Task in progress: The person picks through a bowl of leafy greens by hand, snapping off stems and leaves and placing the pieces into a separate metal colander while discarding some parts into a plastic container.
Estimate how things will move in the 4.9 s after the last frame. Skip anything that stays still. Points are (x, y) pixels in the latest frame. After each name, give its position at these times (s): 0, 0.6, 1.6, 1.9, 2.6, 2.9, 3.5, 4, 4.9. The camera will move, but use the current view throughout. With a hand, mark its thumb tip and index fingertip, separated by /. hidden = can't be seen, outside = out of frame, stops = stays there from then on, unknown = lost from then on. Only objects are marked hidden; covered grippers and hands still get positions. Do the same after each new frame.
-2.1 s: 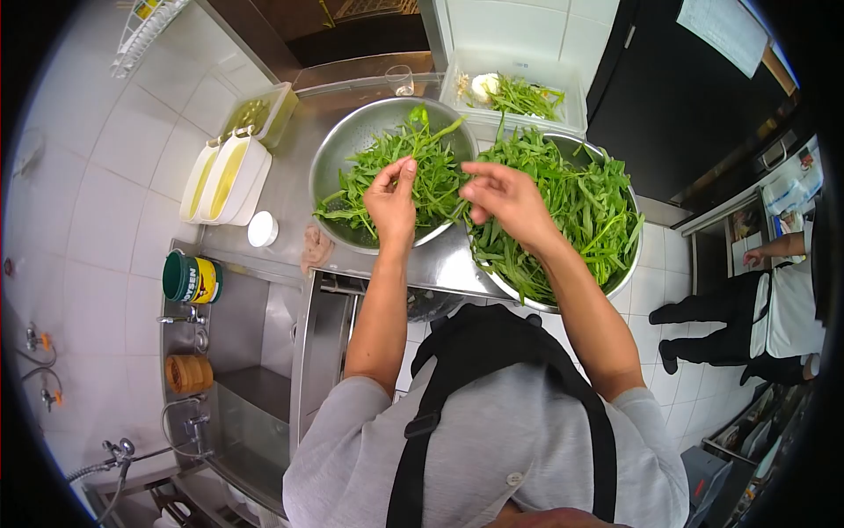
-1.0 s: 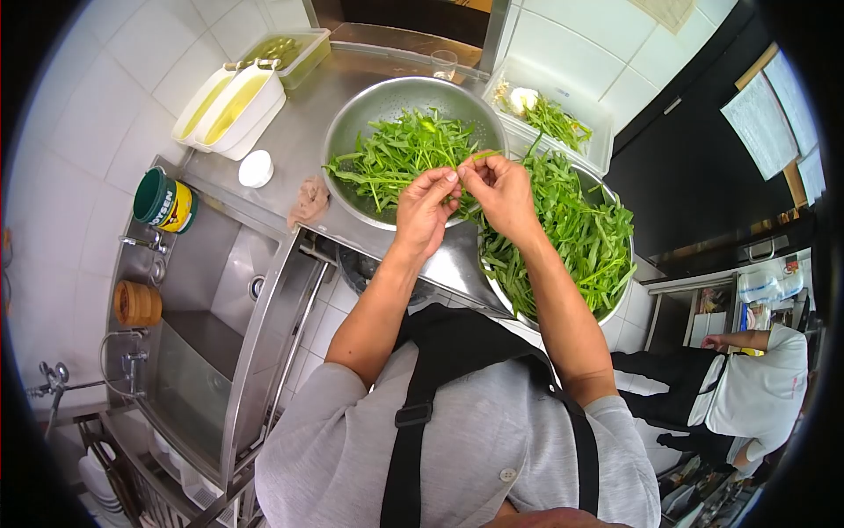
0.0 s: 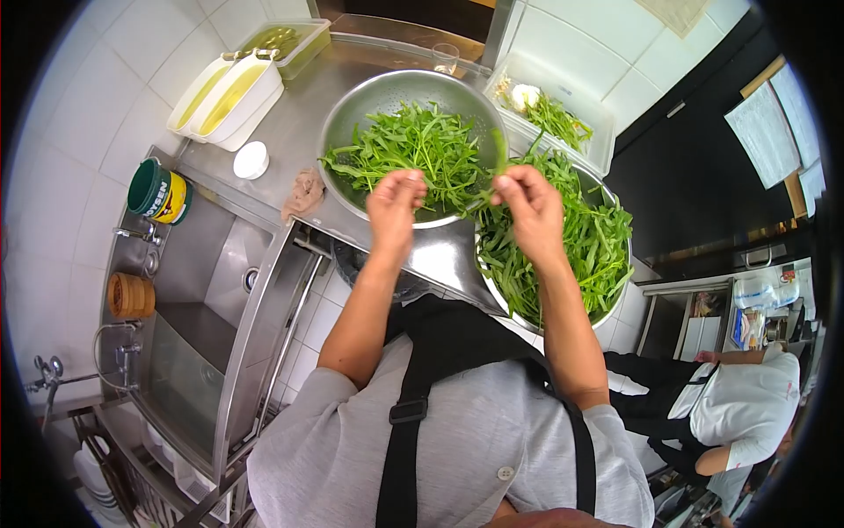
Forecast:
leafy green sprig: (500, 156) (709, 156) hidden hidden hidden hidden hidden hidden hidden
left hand: (416, 173)/(420, 175) (425, 166)/(420, 170) (413, 181)/(423, 126) (420, 185)/(416, 121) (415, 169)/(425, 134) (396, 158)/(369, 121) (399, 153)/(389, 142) (388, 142)/(385, 121) (517, 262)/(523, 255)
right hand: (497, 180)/(497, 180) (682, 141)/(689, 135) (600, 238)/(605, 220) (595, 267)/(598, 251) (584, 292)/(586, 279) (574, 293)/(574, 279) (562, 291)/(562, 277) (563, 294)/(564, 280) (585, 301)/(587, 294)

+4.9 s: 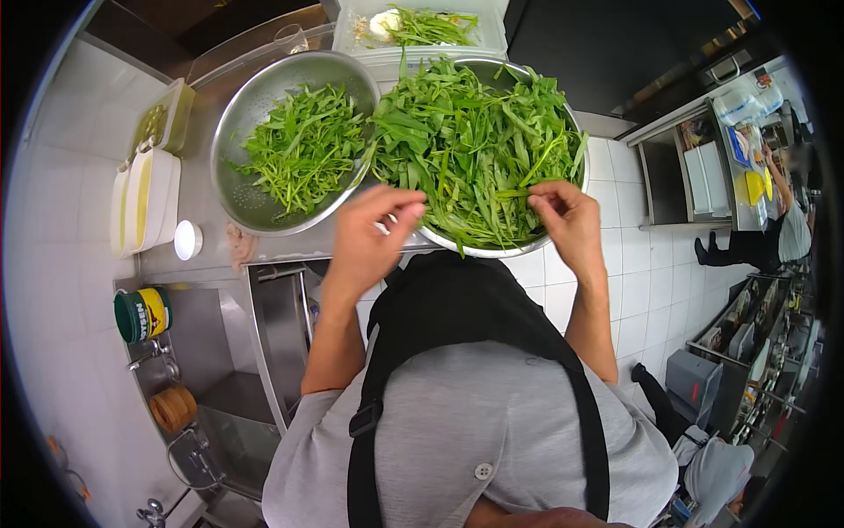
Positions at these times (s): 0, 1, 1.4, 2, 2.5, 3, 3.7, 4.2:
small bunch of long leafy green stems: hidden (447, 180) (445, 171) (424, 143) (462, 127) (477, 122) (381, 112) (255, 48)
left hand: (418, 208)/(421, 196) (452, 158)/(471, 163) (440, 155)/(461, 157) (422, 138)/(439, 116) (479, 136)/(485, 134) (491, 144)/(496, 140) (384, 119)/(408, 116) (265, 78)/(277, 71)
right hand: (535, 201)/(535, 192) (535, 209)/(537, 205) (549, 177)/(552, 177) (594, 118)/(597, 112) (523, 167)/(522, 154) (506, 172)/(509, 154) (524, 181)/(521, 146) (524, 173)/(517, 163)

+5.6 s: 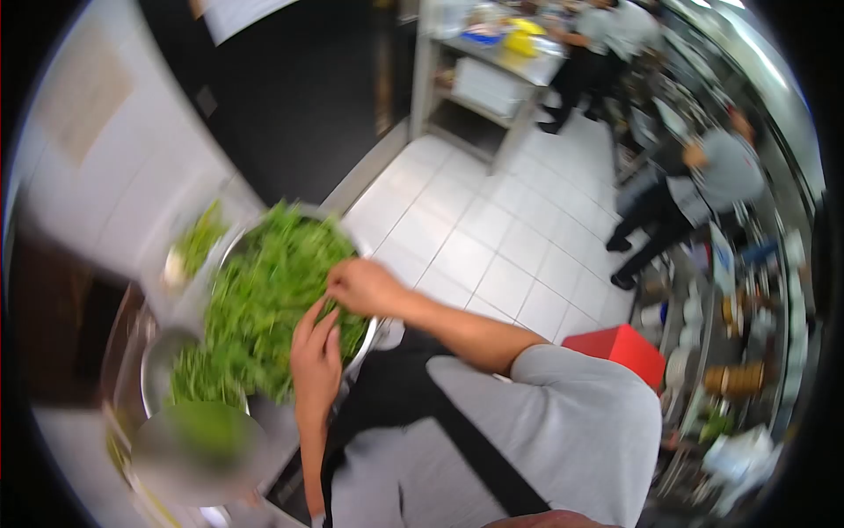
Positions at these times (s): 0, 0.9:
right hand: (333, 290)/(335, 286) (340, 308)/(342, 302)

